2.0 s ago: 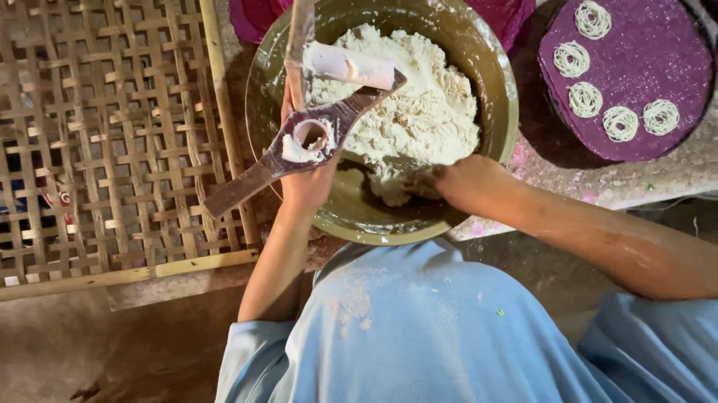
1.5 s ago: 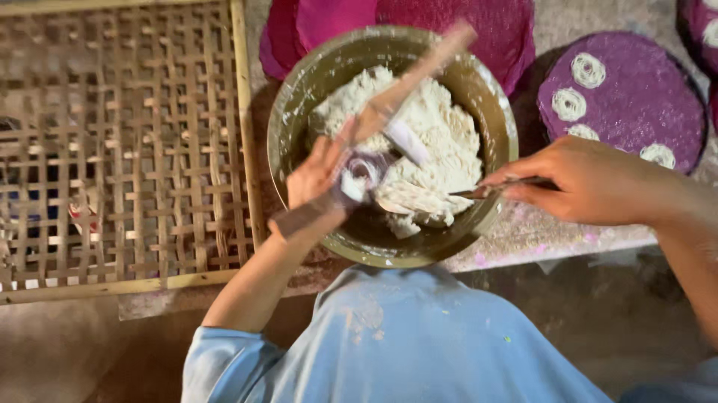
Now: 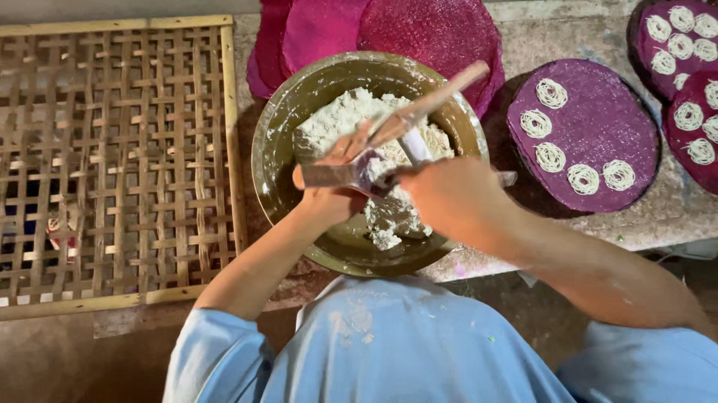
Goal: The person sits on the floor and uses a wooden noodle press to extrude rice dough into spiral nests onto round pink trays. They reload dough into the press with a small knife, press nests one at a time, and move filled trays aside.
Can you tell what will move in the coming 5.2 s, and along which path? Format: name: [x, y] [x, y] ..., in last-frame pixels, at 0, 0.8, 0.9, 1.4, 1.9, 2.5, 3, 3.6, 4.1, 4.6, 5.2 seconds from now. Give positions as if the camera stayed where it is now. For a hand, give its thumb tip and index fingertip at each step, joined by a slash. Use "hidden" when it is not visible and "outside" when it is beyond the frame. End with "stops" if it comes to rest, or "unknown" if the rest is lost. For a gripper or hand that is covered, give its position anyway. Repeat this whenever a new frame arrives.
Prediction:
wooden noodle press: [376, 162] [313, 134] [332, 135] [341, 117] [544, 211] [707, 129] [644, 101] [631, 94] [634, 91] [662, 91] [661, 109]
small metal knife: [432, 177] [393, 150] [379, 142] hidden hidden hidden [432, 210] stops
left hand: [379, 190]/[378, 142] [337, 144]/[302, 90] [358, 142]/[312, 78] [347, 164]/[345, 135] [509, 236]/[521, 200] [674, 174]/[682, 112] [588, 51]/[599, 45] [569, 43]/[582, 46] [563, 59]/[588, 81] [585, 120]/[573, 97] [608, 43]/[624, 60]
right hand: [431, 195]/[424, 188] [442, 178]/[434, 157] [413, 175]/[403, 152] [425, 196]/[423, 152] [645, 235]/[665, 219] outside/[712, 150] [688, 123]/[661, 161] [676, 113]/[661, 151] [688, 104]/[665, 134] [715, 110]/[673, 137] [700, 133]/[681, 163]

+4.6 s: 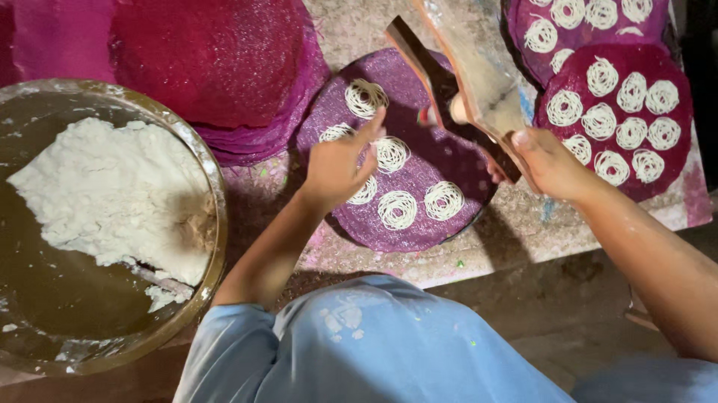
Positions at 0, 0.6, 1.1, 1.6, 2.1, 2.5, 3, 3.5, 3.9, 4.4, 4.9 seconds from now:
wooden noodle press: [469, 101] [457, 129] [464, 133] [483, 116] [499, 111] [500, 96] [503, 99] [523, 94] [538, 68] [426, 74] [419, 73]
left hand: [373, 143]/[371, 107] [378, 42]/[400, 66] [381, 45]/[404, 67] [429, 80]/[459, 124] [424, 73]/[452, 71] [429, 8]/[451, 37] [430, 10]/[449, 39] [484, 53]/[502, 78] [471, 72]/[466, 62] outside/[360, 21] [325, 4]/[353, 27]
right hand: [517, 133]/[491, 158] [504, 160]/[497, 191] [509, 156]/[505, 192] [527, 146]/[524, 177] [547, 152]/[522, 186] [544, 126]/[537, 160] [543, 124]/[537, 161] [569, 121]/[558, 151] [570, 112]/[554, 132] [469, 95]/[470, 122] [464, 87]/[468, 116]

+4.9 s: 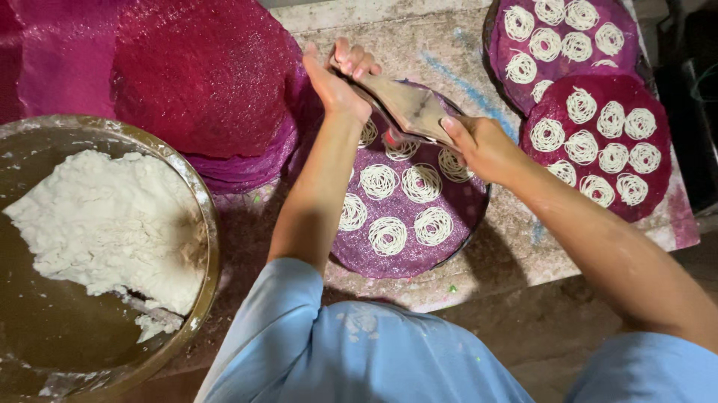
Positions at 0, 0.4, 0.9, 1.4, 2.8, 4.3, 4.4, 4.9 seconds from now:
wooden noodle press: [404, 106] [419, 93] [435, 75] [243, 314] outside [63, 293] [39, 289] [13, 292]
small metal knife: [151, 308] [151, 308] [151, 308] hidden hidden [126, 292] [110, 282] [33, 341]
left hand: [314, 45]/[341, 65] [329, 40]/[362, 53] [391, 90]/[393, 76] [322, 337]/[338, 303] outside [71, 314]/[40, 258] [67, 316]/[46, 272] [41, 306]/[2, 260]
right hand: [447, 119]/[453, 146] [465, 104]/[467, 116] [473, 103]/[477, 125] [342, 348]/[361, 288] [135, 312]/[117, 287] [80, 335]/[87, 307] [103, 318]/[107, 300] outside

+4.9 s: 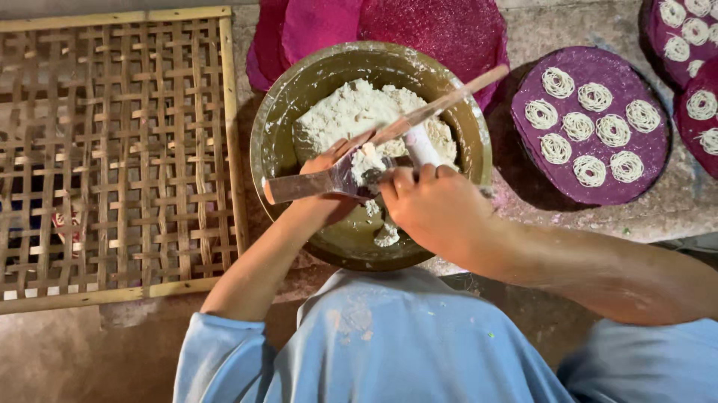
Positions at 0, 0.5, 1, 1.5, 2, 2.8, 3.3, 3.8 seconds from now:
wooden noodle press: [365, 162] [349, 149] [314, 124] [326, 116] [430, 168] [441, 181] outside outside
small metal knife: [426, 181] [423, 161] [368, 152] [380, 168] hidden hidden hidden [426, 213]
round tray with purple mesh liner: [590, 124] [590, 124] [590, 124] [590, 124] [590, 124] [590, 124] [578, 127] [560, 135]
left hand: [373, 180]/[376, 130] [357, 167]/[345, 107] [329, 120]/[302, 80] [324, 125]/[316, 73] [388, 220]/[410, 203] [439, 243]/[471, 221] [595, 57]/[580, 39] [534, 66]/[535, 58]
right hand: [407, 186]/[393, 162] [424, 179]/[394, 154] [386, 185]/[373, 150] [393, 188]/[383, 157] [468, 150]/[474, 80] [506, 242]/[452, 211] outside/[696, 238] outside/[712, 226]

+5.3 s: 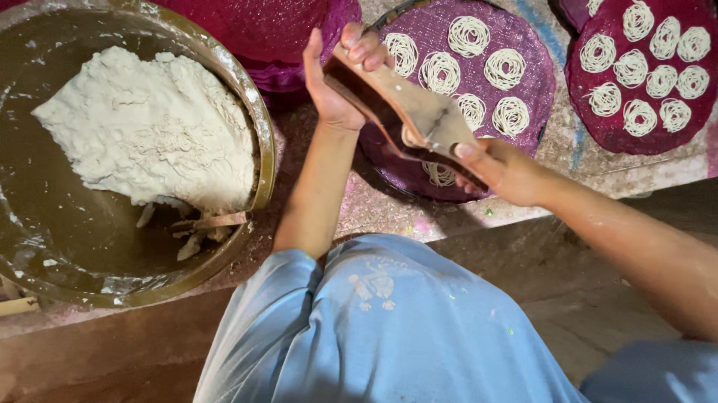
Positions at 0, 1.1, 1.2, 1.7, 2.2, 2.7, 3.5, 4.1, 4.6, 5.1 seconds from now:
wooden noodle press: [413, 118] [423, 102] [417, 104] [434, 89] [393, 61] [399, 56] [430, 14] [613, 99] [663, 193] [570, 152]
round crimson mesh sheet: [252, 22] [252, 22] [252, 22] [252, 22] [252, 22] [252, 22] [252, 22] outside [465, 75] [459, 95]
left hand: [313, 34]/[343, 50] [360, 78]/[390, 103] [358, 85]/[388, 107] [358, 73]/[366, 50] outside/[325, 7] outside/[326, 9] [356, 61]/[350, 49] outside [487, 141]/[513, 130] [507, 108]/[513, 85]
right hand: [462, 147]/[464, 184] [476, 132]/[478, 157] [469, 133]/[472, 158] [487, 121]/[471, 149] [445, 78]/[453, 116] [446, 69]/[456, 107] [468, 55]/[461, 77] [607, 173]/[560, 142] [648, 247]/[604, 204] [596, 206]/[540, 202]

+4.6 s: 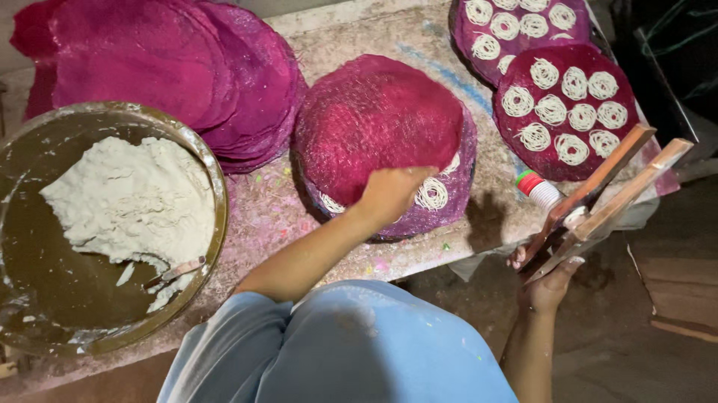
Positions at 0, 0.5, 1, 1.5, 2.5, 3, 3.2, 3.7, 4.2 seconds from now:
wooden noodle press: [589, 210] [489, 182] [354, 153] [364, 156] [392, 116] [128, 377] outside [85, 293] outside
round crimson mesh sheet: [379, 129] [384, 146] stops
left hand: [417, 181]/[437, 169] [416, 150]/[426, 133] [271, 104]/[304, 123] [283, 106]/[311, 125] [337, 192]/[336, 144] [139, 376]/[190, 350] [54, 387]/[98, 368] [15, 314]/[46, 314] [28, 264]/[10, 244]
right hand: [587, 263]/[546, 228] [518, 227]/[479, 231] [399, 172]/[408, 191] [406, 169]/[419, 192] [423, 149]/[429, 155] [156, 379]/[170, 312] outside/[110, 386] [123, 246]/[99, 250] [182, 279]/[182, 268]

